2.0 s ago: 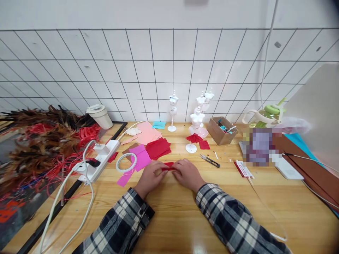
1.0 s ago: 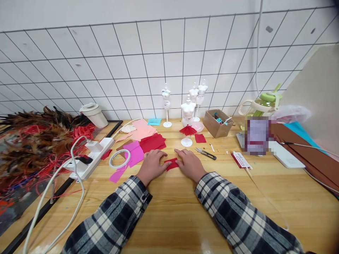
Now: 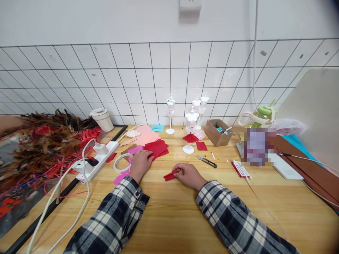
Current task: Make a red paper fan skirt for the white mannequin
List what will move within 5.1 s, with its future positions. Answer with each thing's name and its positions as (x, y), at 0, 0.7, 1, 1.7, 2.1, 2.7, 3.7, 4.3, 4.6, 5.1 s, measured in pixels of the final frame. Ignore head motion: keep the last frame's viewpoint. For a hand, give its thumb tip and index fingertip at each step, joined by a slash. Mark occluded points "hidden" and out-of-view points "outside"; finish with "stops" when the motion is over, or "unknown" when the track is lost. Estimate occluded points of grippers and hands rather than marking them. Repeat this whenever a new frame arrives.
small red paper rectangle: (171, 176) (182, 165) stops
red crepe paper sheet: (156, 149) (174, 161) (176, 166) (165, 171) (162, 170) (170, 168) (158, 155) (163, 157) stops
black thread snips: (208, 162) (208, 162) (208, 162) (204, 159) (205, 156) (188, 162) (176, 171) stops
left hand: (153, 156)/(153, 154) (168, 169)/(171, 169) (172, 175)/(174, 171) (167, 170)/(169, 165) (167, 172)/(168, 164) (168, 173)/(173, 163) (163, 161)/(162, 151) (167, 166)/(167, 155) stops
right hand: (175, 174)/(173, 172) (185, 158)/(183, 157) (181, 165)/(181, 153) (207, 153)/(210, 155) (208, 156)/(210, 158) (176, 165)/(179, 166) (176, 164)/(175, 174) (173, 167)/(173, 179) stops

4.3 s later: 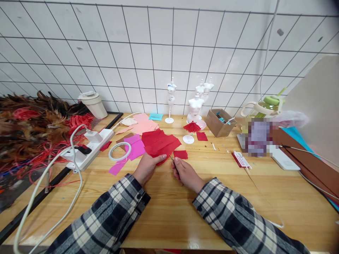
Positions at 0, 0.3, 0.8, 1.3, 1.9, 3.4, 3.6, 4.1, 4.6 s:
left hand: (167, 155)/(167, 144) (168, 156)/(168, 145) (169, 156)/(168, 144) (166, 152)/(165, 141) (168, 154)/(158, 137) (170, 154)/(156, 137) (170, 155)/(157, 137) stops

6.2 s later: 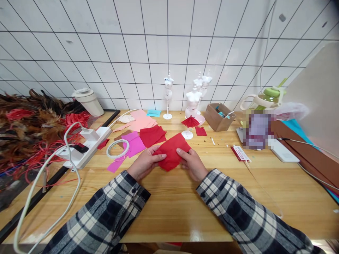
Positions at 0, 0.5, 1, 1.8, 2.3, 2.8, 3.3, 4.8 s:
red crepe paper sheet: (172, 152) (171, 156) (164, 149) (168, 150) (168, 151) (168, 151) (168, 152) (168, 156)
black thread snips: (180, 149) (184, 144) (180, 149) (174, 157) (173, 157) stops
left hand: (167, 156)/(168, 147) (169, 162)/(172, 158) (165, 153)/(166, 148) (168, 154)/(169, 149) (168, 154)/(170, 150) (167, 154)/(169, 151) (169, 155)/(171, 154) (170, 157)/(171, 156)
right hand: (177, 148)/(178, 151) (173, 154)/(173, 150) unknown

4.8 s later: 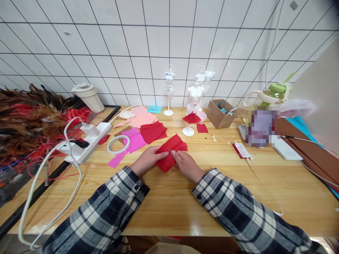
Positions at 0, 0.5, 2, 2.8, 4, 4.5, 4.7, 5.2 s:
red crepe paper sheet: (168, 152) (169, 152) (168, 152) (168, 155) (168, 156) (156, 150) (157, 168) (143, 145)
small red crepe paper piece: hidden hidden hidden hidden hidden (172, 156) (170, 164) hidden
black thread snips: (172, 154) (171, 153) (171, 153) (170, 152) (171, 154) (174, 167) (172, 173) (171, 166)
left hand: (171, 153)/(172, 152) (170, 151)/(170, 151) (170, 152)/(169, 154) (170, 152)/(171, 154) (171, 153)/(172, 158) (159, 145)/(163, 138) (170, 159)/(176, 155) (148, 136)/(149, 134)
right hand: (172, 151)/(175, 162) (172, 150)/(174, 163) (172, 150)/(173, 162) (171, 151)/(174, 162) (173, 150)/(174, 161) (167, 172)/(165, 172) (166, 180)/(162, 178) (168, 171)/(162, 163)

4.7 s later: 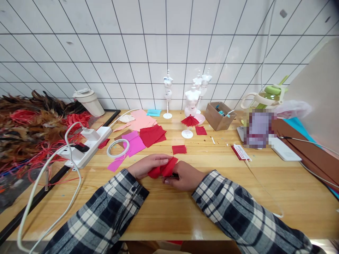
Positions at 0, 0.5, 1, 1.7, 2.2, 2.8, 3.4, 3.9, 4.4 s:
red crepe paper sheet: (156, 171) (143, 149) (140, 147) (135, 144) stops
small red crepe paper piece: (169, 167) hidden hidden (171, 164) (174, 163) (183, 140) (177, 146) (177, 149) (176, 149)
black thread snips: (172, 176) (170, 169) (179, 155) (180, 156) (181, 158) (191, 141) (182, 142) (185, 145) (186, 146)
left hand: (169, 162)/(176, 158) (148, 139)/(148, 138) unknown
right hand: (165, 183)/(162, 181) (167, 174)/(162, 166) (173, 156)/(169, 155) (177, 160)/(179, 162) (175, 165)/(173, 160) (186, 143)/(187, 142) (180, 145)/(179, 145) (180, 146)/(180, 147) (183, 150)/(182, 147)

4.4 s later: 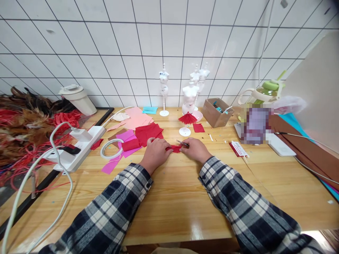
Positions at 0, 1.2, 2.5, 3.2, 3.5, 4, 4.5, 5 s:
small red paper rectangle: (174, 150) (172, 154) (168, 162) stops
red crepe paper sheet: (130, 145) (131, 144) (168, 149) (167, 152) (167, 154) (168, 153) (165, 149) (166, 151)
small red crepe paper piece: (173, 147) (172, 153) (168, 162) stops
black thread snips: (184, 144) (181, 148) (179, 143) (177, 147) (175, 152) (177, 146) (170, 138) (168, 144)
left hand: (173, 149)/(171, 149) (133, 145)/(126, 142) (167, 147)/(162, 144) (165, 149)/(165, 144) (168, 151)/(167, 145) (168, 151)/(164, 147) (162, 154)/(163, 153) (163, 153)/(164, 155)
right hand: (181, 148)/(180, 146) (180, 151)/(177, 149) (170, 148)/(173, 145) (175, 150)/(171, 149) (175, 154)/(168, 152) (170, 151)/(171, 152) (167, 144)/(166, 143) (168, 147)/(168, 148)

